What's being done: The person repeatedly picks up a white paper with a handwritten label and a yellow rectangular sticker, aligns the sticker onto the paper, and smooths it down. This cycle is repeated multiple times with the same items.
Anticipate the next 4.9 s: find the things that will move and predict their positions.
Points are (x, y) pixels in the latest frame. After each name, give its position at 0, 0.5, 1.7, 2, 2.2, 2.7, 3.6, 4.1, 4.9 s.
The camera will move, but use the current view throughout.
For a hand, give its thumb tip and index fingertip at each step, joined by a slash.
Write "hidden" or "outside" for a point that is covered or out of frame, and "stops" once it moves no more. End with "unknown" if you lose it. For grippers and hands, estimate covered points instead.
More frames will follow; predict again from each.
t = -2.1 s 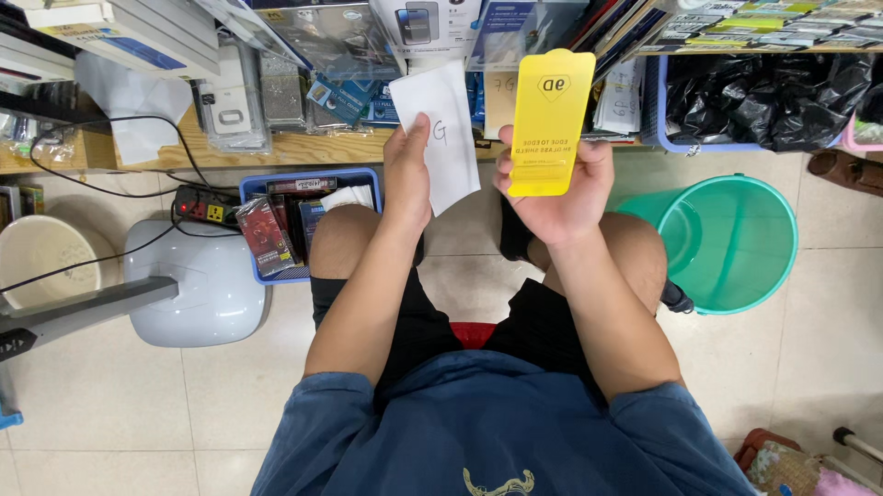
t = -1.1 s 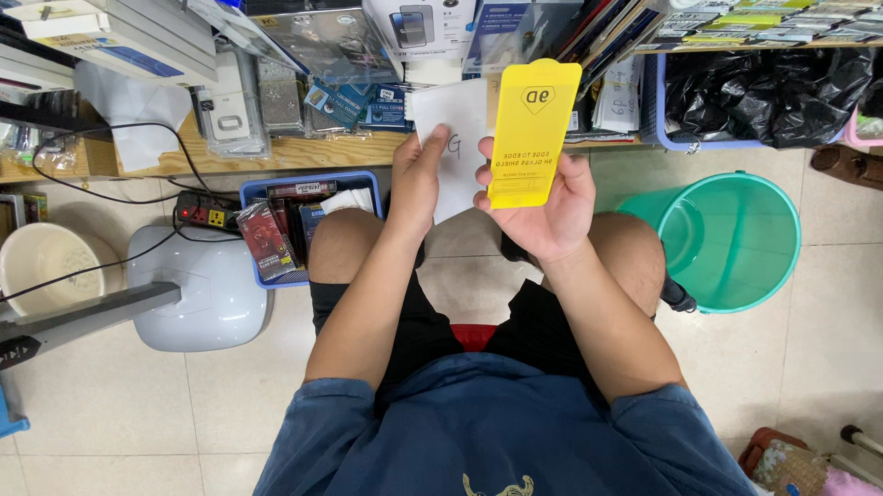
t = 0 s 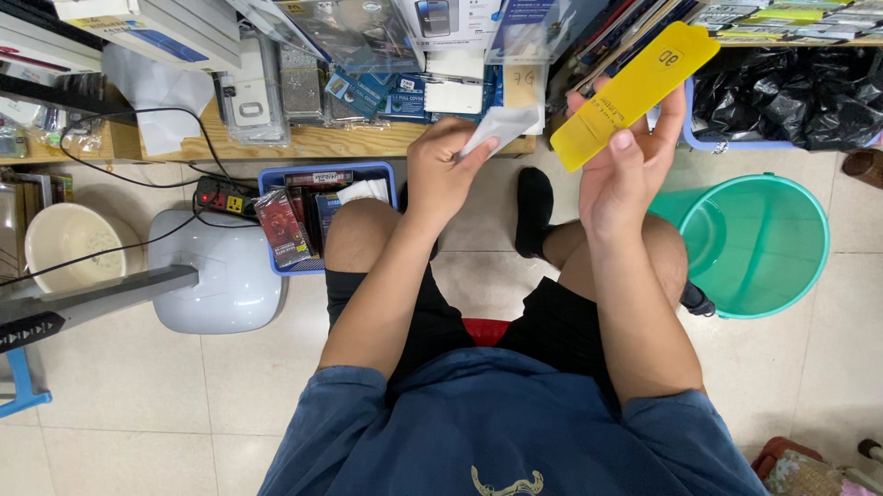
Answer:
white paper sleeve marked 7G: (497, 131) (513, 146) (497, 187) (492, 188) (487, 187) (457, 149) (526, 101) (509, 98) (509, 98)
yellow 9D screen protector: (635, 95) (628, 103) (498, 188) (492, 192) (486, 193) (459, 156) hidden hidden hidden
white paper sleeve marked 7G: hidden hidden hidden hidden hidden hidden (321, 212) (353, 215) (287, 167)
left hand: (490, 140)/(489, 144) (506, 151)/(508, 145) (514, 149)/(511, 158) (514, 147)/(510, 153) (508, 147)/(507, 152) (439, 106)/(438, 104) (440, 136)/(425, 111) (353, 221)/(329, 220) (298, 192)/(286, 191)
right hand: (616, 136)/(661, 78) (606, 117)/(710, 86) (532, 150)/(521, 129) (527, 154)/(516, 139) (519, 161)/(512, 147) (465, 182)/(468, 171) (525, 137)/(537, 137) (526, 186)/(529, 171) (479, 227)/(471, 203)

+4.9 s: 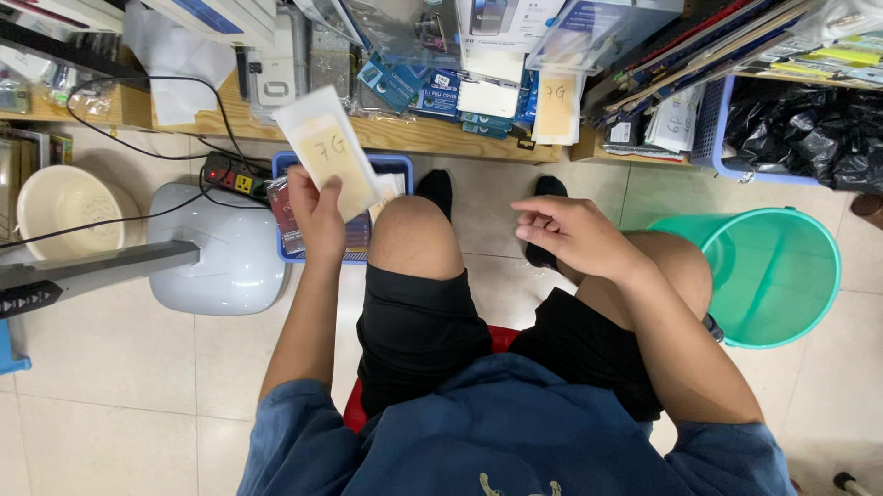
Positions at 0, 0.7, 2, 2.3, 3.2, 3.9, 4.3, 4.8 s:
white paper sleeve marked 7G: (328, 152) (547, 89) (553, 115) (547, 132) (532, 169) (556, 152) (555, 150) (523, 129)
yellow 9D screen protector: (333, 161) (536, 105) (534, 93) (537, 100) (597, 122) (563, 145) (561, 143) (543, 135)
left hand: (333, 178)/(321, 176) (500, 71)/(538, 64) (540, 86)/(566, 96) (529, 97)/(547, 110) (534, 142)/(550, 157) (540, 119)/(595, 116) (532, 117)/(594, 116) (512, 102)/(534, 108)
right hand: (523, 235)/(516, 209) (551, 159)/(547, 149) (521, 180)/(524, 182) (563, 177)/(562, 156) (680, 99)/(681, 105) (639, 107)/(632, 92) (607, 156)/(615, 70) (580, 172)/(560, 95)

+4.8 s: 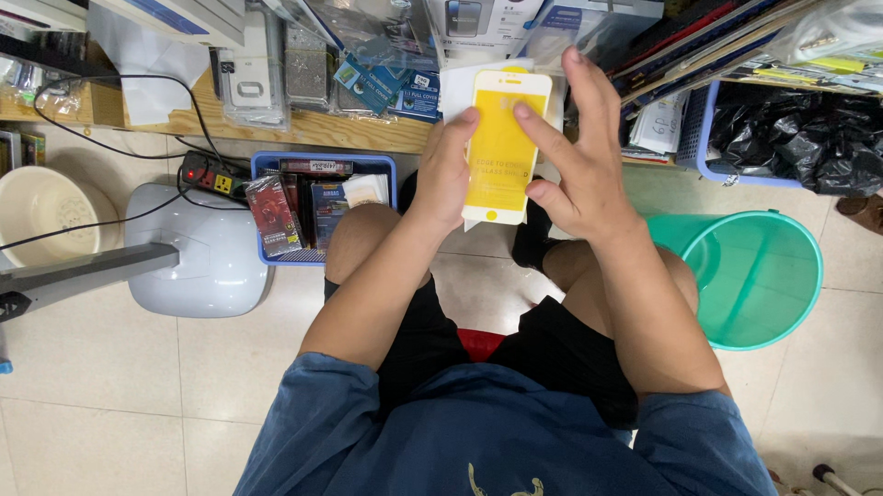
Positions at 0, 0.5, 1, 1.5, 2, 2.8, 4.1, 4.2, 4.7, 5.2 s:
white paper sleeve marked 7G: (483, 142) (437, 114) (485, 141) (499, 161) (501, 162) (484, 151) (446, 119) (439, 112) (477, 129) (420, 107)
yellow 9D screen protector: (506, 146) (450, 108) (496, 139) (516, 155) (516, 151) (494, 148) (459, 132) (450, 127) (477, 143) (430, 121)
left hand: (476, 111)/(501, 115) (415, 81)/(444, 83) (474, 109)/(522, 94) (491, 125)/(541, 122) (501, 132)/(538, 113) (485, 99)/(527, 113) (408, 74)/(488, 77) (396, 71)/(474, 68) (434, 76)/(510, 79) (373, 61)/(445, 56)
right hand: (541, 187)/(520, 107) (489, 250)/(459, 182) (552, 187)/(543, 104) (551, 166)/(554, 84) (512, 196)/(514, 111) (496, 215)/(481, 135) (458, 257)/(433, 190) (449, 265)/(426, 201) (509, 194)/(502, 106) (468, 253)/(445, 188)

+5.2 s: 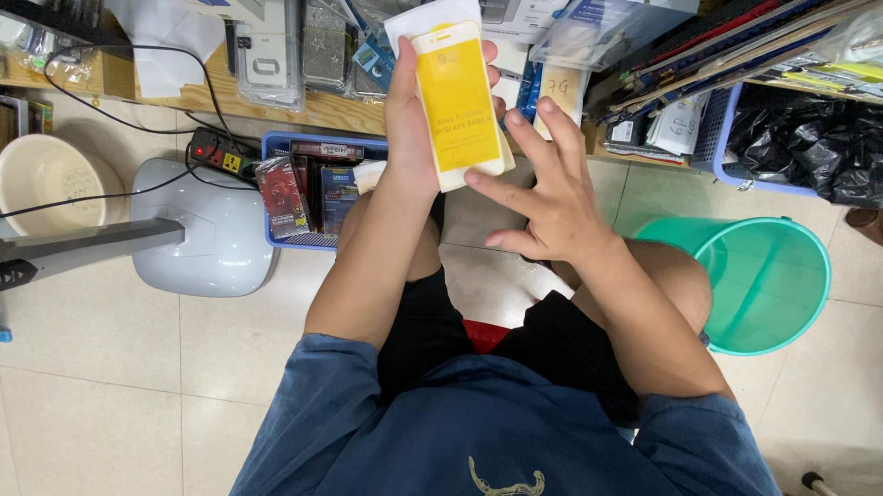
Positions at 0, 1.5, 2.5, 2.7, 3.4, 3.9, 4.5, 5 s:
white paper sleeve marked 7G: (448, 90) (517, 127) (442, 86) (461, 88) (507, 101) (518, 107) (524, 111) (526, 111)
yellow 9D screen protector: (458, 105) (536, 144) (465, 84) (487, 91) (548, 99) (642, 100) (619, 122) (622, 119)
left hand: (405, 39)/(478, 38) (549, 144)/(546, 94) (470, 76)/(457, 47) (499, 85)/(485, 63) (502, 83)/(528, 63) (511, 76)/(523, 92) (522, 80)/(535, 92) (523, 81)/(538, 91)
right hand: (489, 242)/(469, 174) (589, 173)/(595, 90) (532, 200)/(525, 148) (524, 159)/(546, 117) (518, 139)/(582, 75) (677, 126)/(614, 91) (649, 144)/(582, 105) (653, 149)/(582, 107)

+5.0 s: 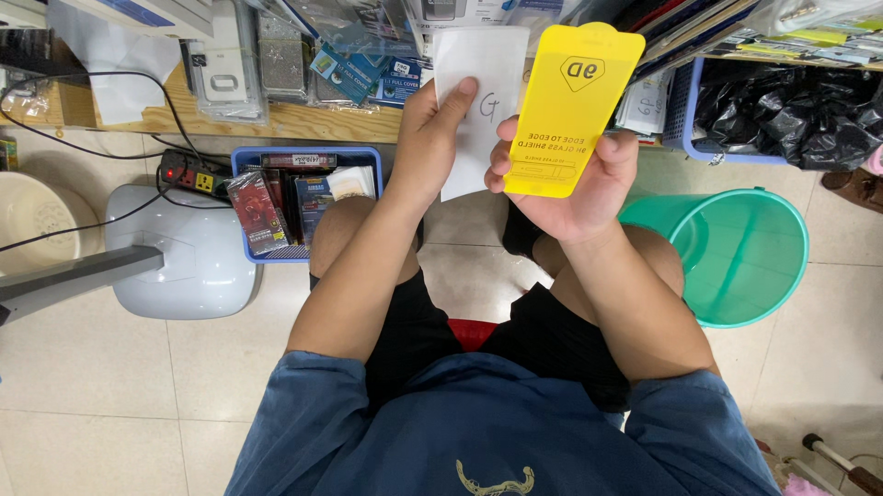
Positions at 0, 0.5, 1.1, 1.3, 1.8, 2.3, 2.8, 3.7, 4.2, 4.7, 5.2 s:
white paper sleeve marked 7G: (477, 110) (479, 111) (487, 114) (492, 115) (504, 94) (508, 126) (521, 128) (499, 158) (490, 123) (527, 104) (526, 93)
yellow 9D screen protector: (570, 112) (576, 121) (590, 169) (590, 178) (650, 89) (644, 80) (620, 76) (496, 169) (490, 130) hidden hidden
left hand: (470, 81)/(488, 89) (475, 82)/(488, 93) (477, 85)/(494, 92) (482, 86)/(496, 94) (492, 96)/(478, 124) (512, 122)/(521, 107) (519, 126)/(529, 112) (517, 124)/(524, 116) (470, 76)/(463, 63) (477, 71)/(484, 62) (477, 73)/(484, 65)
right hand: (602, 140)/(529, 103) (599, 172)/(536, 110) (631, 195)/(535, 133) (628, 206)/(537, 151) (597, 152)/(651, 80) (616, 94)/(753, 58) (581, 89)/(720, 41) (540, 114)/(523, 107) (505, 134)/(499, 126) (549, 117)/(537, 106) (539, 113)/(550, 104)

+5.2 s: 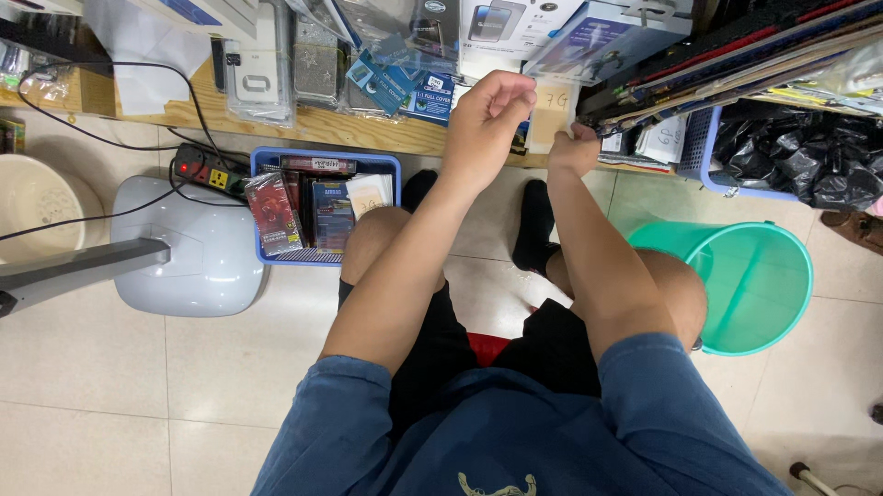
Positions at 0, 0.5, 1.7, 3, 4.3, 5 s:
white paper sleeve marked 7G: (368, 196) hidden (361, 188) (597, 151) (535, 133) (543, 154)
yellow 9D screen protector: hidden hidden hidden (559, 130) (520, 112) (524, 103)
left hand: (531, 98)/(538, 90) (411, 89)/(419, 78) (361, 214)/(346, 212) (541, 135)/(576, 89) (509, 102)/(544, 100) (510, 106)/(538, 107)
right hand: (561, 135)/(573, 127) (537, 174)/(541, 164) (559, 213)/(554, 190) (641, 151)/(636, 123) (523, 200)/(538, 173) (537, 197)/(544, 190)

